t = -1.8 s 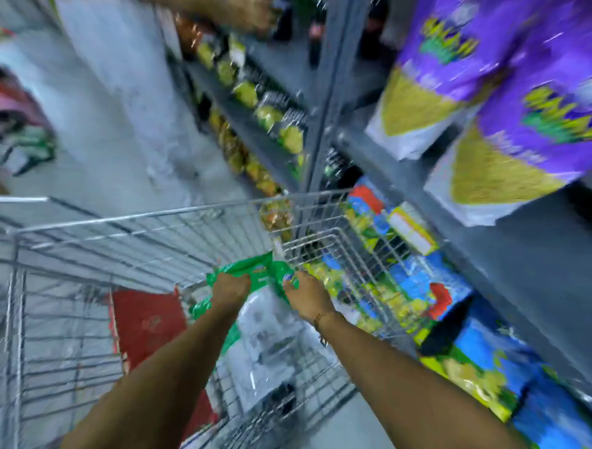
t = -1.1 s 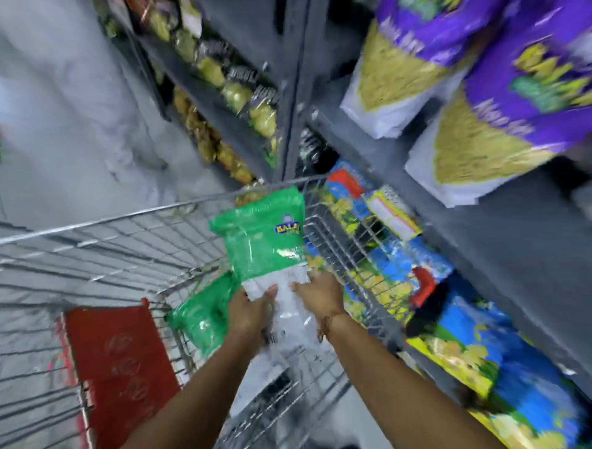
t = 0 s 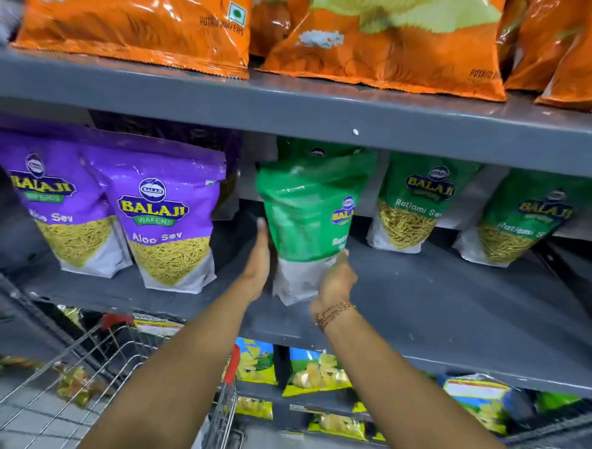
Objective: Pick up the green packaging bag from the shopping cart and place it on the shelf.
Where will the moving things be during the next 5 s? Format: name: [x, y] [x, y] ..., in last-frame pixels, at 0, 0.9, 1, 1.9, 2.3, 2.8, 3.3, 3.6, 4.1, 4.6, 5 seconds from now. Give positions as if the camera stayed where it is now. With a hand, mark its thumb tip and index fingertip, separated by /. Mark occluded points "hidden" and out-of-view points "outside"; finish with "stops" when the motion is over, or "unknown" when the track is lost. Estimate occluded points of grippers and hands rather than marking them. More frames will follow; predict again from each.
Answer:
green Balaji Ratlami Sev bag: [310, 227] [307, 224] [299, 235] stops
green Balaji Ratlami Sev bag: outside outside outside [83, 446] [108, 348] [479, 254] [443, 263] [463, 251] [466, 248] [471, 251] [474, 252]
left hand: [260, 221]/[293, 239] [213, 290]/[223, 310] [115, 354]/[147, 361] outside [125, 360]/[119, 354] [429, 250]/[425, 256] [373, 245]/[396, 271] [414, 250]/[414, 250] [352, 278]/[362, 299] outside outside
right hand: [341, 251]/[330, 260] [300, 296]/[287, 302] [205, 324]/[197, 345] [132, 409]/[139, 404] [208, 334]/[205, 331] [478, 288]/[474, 279] [483, 270]/[474, 274] [494, 283]/[473, 276] [446, 314]/[423, 324] outside outside

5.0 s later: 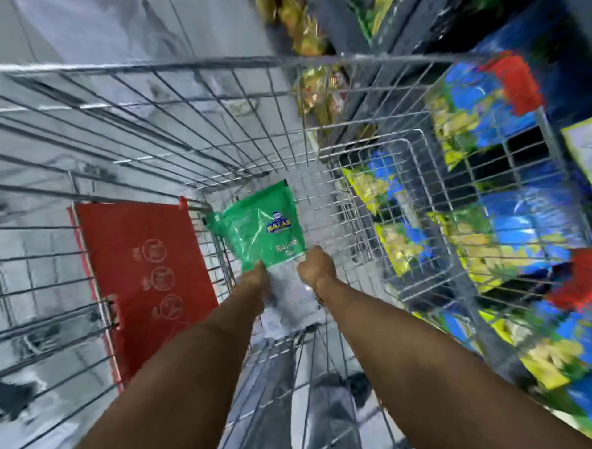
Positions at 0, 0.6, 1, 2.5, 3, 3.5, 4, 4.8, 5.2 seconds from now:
green Balaji Ratlami Sev bag: [273, 259] [570, 205] hidden hidden hidden hidden hidden hidden hidden
left hand: [260, 260]/[274, 284] [528, 254]/[463, 204] unknown
right hand: [304, 264]/[310, 257] outside unknown

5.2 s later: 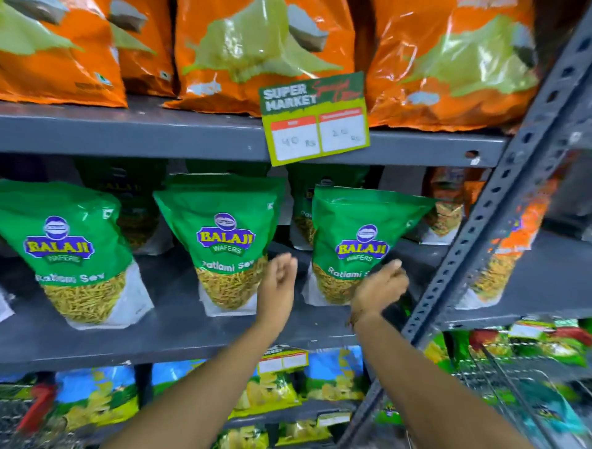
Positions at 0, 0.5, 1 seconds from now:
left hand: [294, 262]/[298, 263] [340, 260]/[320, 245] [343, 257]/[326, 250]
right hand: [394, 263]/[378, 264] [384, 242]/[374, 241] [376, 240]/[373, 248]

